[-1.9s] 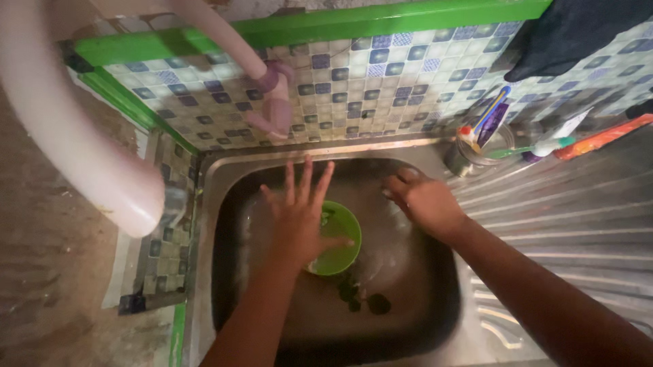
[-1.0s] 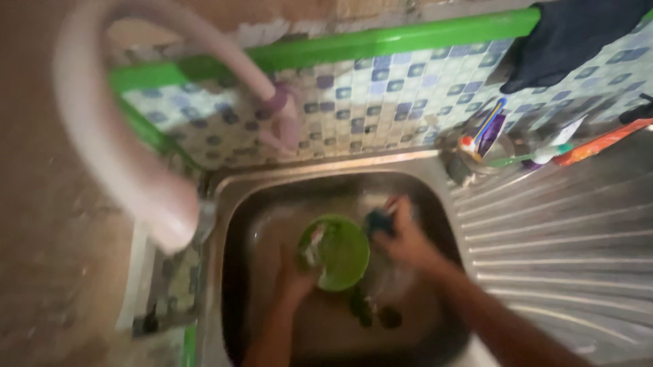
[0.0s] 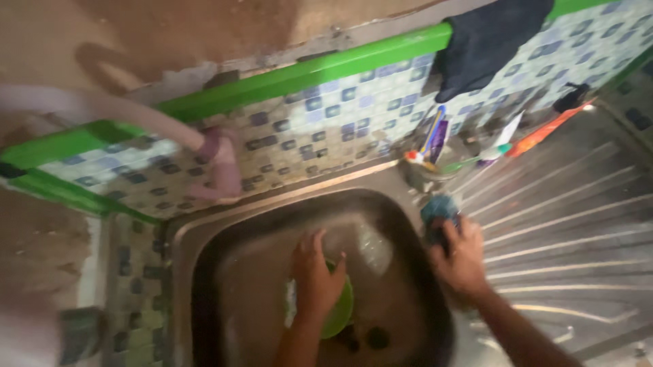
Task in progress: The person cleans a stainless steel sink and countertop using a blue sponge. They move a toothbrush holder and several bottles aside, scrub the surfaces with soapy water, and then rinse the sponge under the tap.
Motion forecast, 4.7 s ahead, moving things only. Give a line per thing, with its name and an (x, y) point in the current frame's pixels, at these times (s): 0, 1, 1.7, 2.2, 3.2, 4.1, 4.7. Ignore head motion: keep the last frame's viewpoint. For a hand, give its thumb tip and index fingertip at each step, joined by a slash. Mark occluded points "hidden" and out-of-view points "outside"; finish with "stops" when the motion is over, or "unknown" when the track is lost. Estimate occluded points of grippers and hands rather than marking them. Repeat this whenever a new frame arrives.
blue sponge: (440, 217) hidden (427, 160) (449, 167) (441, 198) (414, 161) (412, 210)
clear cup of toothbrushes: (433, 166) (416, 162) (368, 175) (365, 184) (402, 176) (382, 184) (383, 190)
left hand: (343, 255)/(322, 228) (451, 176)/(408, 141) (399, 191)/(351, 157) (397, 200)/(350, 162) (437, 191)/(388, 152) (415, 198)/(367, 160) (419, 200)/(373, 167)
right hand: (435, 243)/(442, 224) (440, 241)/(441, 206) (433, 178)/(425, 162) (441, 192)/(445, 176) (435, 212)/(442, 213) (418, 190)/(423, 158) (409, 230)/(408, 212)

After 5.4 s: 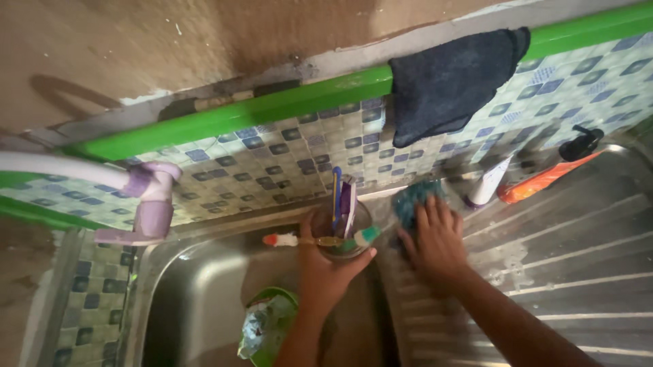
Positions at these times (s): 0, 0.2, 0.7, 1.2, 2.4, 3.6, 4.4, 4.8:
blue sponge: (416, 201) (377, 207) (375, 213) (385, 202) (400, 244) (405, 227) (458, 253) (417, 257)
left hand: (372, 249)/(326, 205) (372, 247)/(329, 204) (370, 246)/(326, 203) (369, 235)/(321, 196) (378, 257)/(326, 213) (379, 263)/(327, 221) (377, 258)/(335, 211) (371, 265)/(330, 220)
right hand: (403, 230)/(421, 202) (373, 247)/(373, 220) (372, 253)/(369, 223) (388, 237)/(388, 211) (416, 272)/(401, 247) (397, 258)/(402, 230) (440, 285)/(454, 251) (424, 287)/(422, 253)

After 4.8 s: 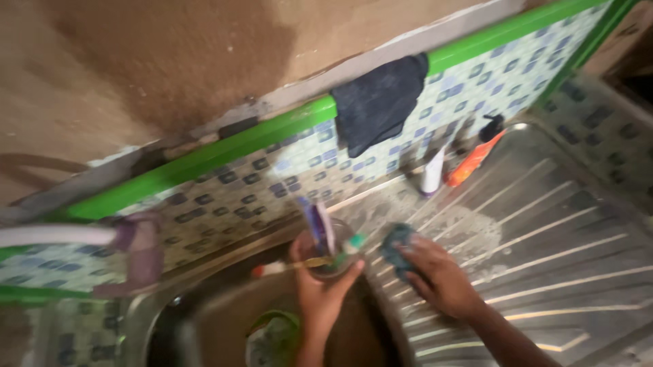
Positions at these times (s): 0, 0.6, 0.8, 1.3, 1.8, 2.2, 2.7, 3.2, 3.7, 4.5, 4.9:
blue sponge: (399, 248) (397, 220) (383, 220) (394, 194) (401, 184) (392, 199) (405, 205) (431, 222) (465, 214) (558, 180) (553, 163)
clear cup of toothbrushes: (328, 250) (344, 229) (348, 232) (357, 223) (360, 212) (361, 207) (370, 216) (388, 209) (391, 199) (400, 193) (400, 193)
left hand: (360, 265)/(313, 232) (373, 244)/(319, 222) (373, 242)/(316, 227) (380, 239)/(327, 220) (381, 230)/(324, 210) (382, 225)/(328, 201) (391, 232)/(338, 200) (408, 223)/(354, 193) (402, 216)/(362, 200) (547, 181)/(539, 177) (556, 137)/(556, 107)
right hand: (411, 273)/(402, 243) (398, 243)/(397, 218) (394, 244)/(386, 216) (397, 227)/(395, 196) (395, 209)/(395, 184) (403, 224)/(387, 200) (412, 234)/(401, 209) (438, 244)/(437, 229) (473, 233)/(473, 205) (544, 197)/(550, 187) (575, 184)/(557, 167)

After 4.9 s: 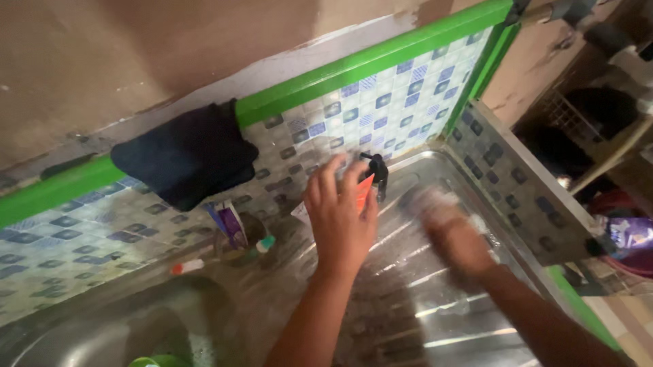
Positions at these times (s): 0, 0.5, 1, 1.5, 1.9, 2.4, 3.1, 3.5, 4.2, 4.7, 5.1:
blue sponge: (416, 201) (436, 161) (423, 150) (394, 163) (393, 168) (388, 167) (371, 179) (362, 185) (361, 209) (344, 221) (322, 250)
white tube with purple cap: (303, 213) (303, 213) (303, 213) (303, 213) (303, 213) (303, 213) (303, 213) hidden hidden hidden (313, 194)
orange tube: (364, 191) (364, 191) (377, 179) (377, 174) (357, 194) (343, 224) (333, 228) (335, 236) (360, 174) (343, 180) (336, 182)
black pump bottle with white label: (379, 175) (379, 175) (367, 163) (364, 163) (354, 185) (343, 213) (332, 217) (344, 211) (364, 166) (400, 165) (400, 165)
left hand: (371, 191)/(361, 164) (382, 193)/(392, 146) (369, 188)/(366, 185) (369, 185)/(368, 180) (350, 214)/(353, 199) (342, 243)/(344, 225) (332, 237)/(333, 225) (341, 218)/(344, 208) (357, 180)/(367, 171) (343, 183)/(342, 140) (328, 209)/(301, 176)
right hand: (432, 223)/(421, 204) (438, 174)/(445, 165) (427, 179)/(426, 151) (403, 187)/(398, 158) (406, 185)/(399, 167) (393, 185)/(395, 167) (346, 235)/(338, 216) (376, 215)/(372, 195) (389, 225)/(379, 208) (373, 234)/(359, 214) (353, 254)/(332, 238)

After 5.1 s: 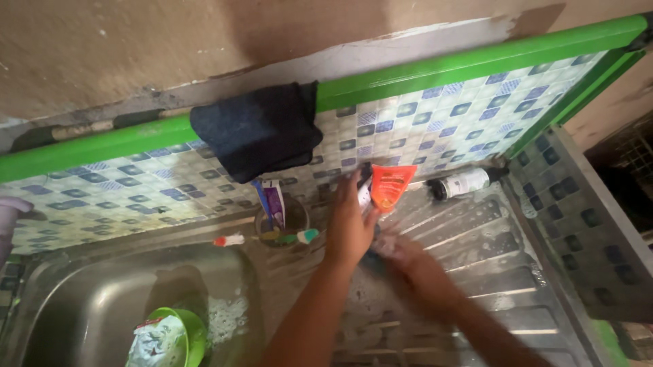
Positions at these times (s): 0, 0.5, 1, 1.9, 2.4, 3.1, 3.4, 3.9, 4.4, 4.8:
blue sponge: (374, 255) (366, 254) (359, 253) (370, 280) (370, 280) (370, 280) (370, 280) (447, 224) (352, 271) (312, 284)
white tube with purple cap: (364, 192) (340, 218) (341, 201) (337, 195) (341, 199) stops
black pump bottle with white label: (464, 182) (464, 182) (464, 182) (464, 182) (477, 193) (429, 184) (416, 187) stops
left hand: (374, 210)/(355, 171) (353, 231)/(336, 217) (353, 210)/(335, 197) (344, 209)/(334, 190) (388, 220)/(335, 197) (389, 178)/(394, 160) (388, 193)/(382, 152) (323, 312)/(299, 279) (293, 316)/(269, 288) (294, 323)/(279, 290)
right hand: (394, 262)/(378, 241) (355, 271)/(348, 250) (368, 276)/(353, 256) (428, 226)/(427, 219) (455, 206)/(480, 180) (411, 199)/(418, 182) (414, 213)/(446, 183) (451, 247)/(448, 221) (353, 279)/(354, 261) (329, 296)/(321, 278)

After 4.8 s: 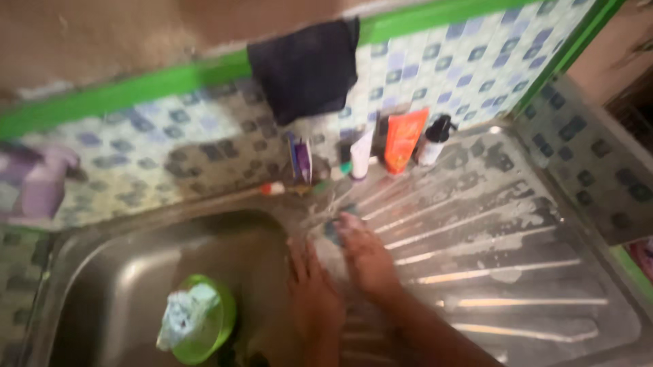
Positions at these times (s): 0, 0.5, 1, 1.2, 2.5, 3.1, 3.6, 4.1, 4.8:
blue sponge: (341, 225) (426, 215) (448, 201) (374, 230) (405, 196) (464, 167) (394, 215) (372, 218) (364, 232)
left hand: (325, 268)/(308, 238) (334, 264)/(319, 234) (335, 261)/(320, 231) (337, 260)/(323, 231) (358, 262)/(326, 228) (369, 266)/(328, 224) (368, 264)/(328, 229) (361, 263)/(324, 228) (333, 263)/(320, 227)
right hand: (355, 245)/(345, 230) (427, 228)/(422, 223) (454, 222)/(438, 200) (387, 252)/(372, 232) (415, 214)/(397, 199) (475, 187)/(461, 171) (406, 244)/(398, 226) (380, 235)/(382, 223) (385, 247)/(375, 229)

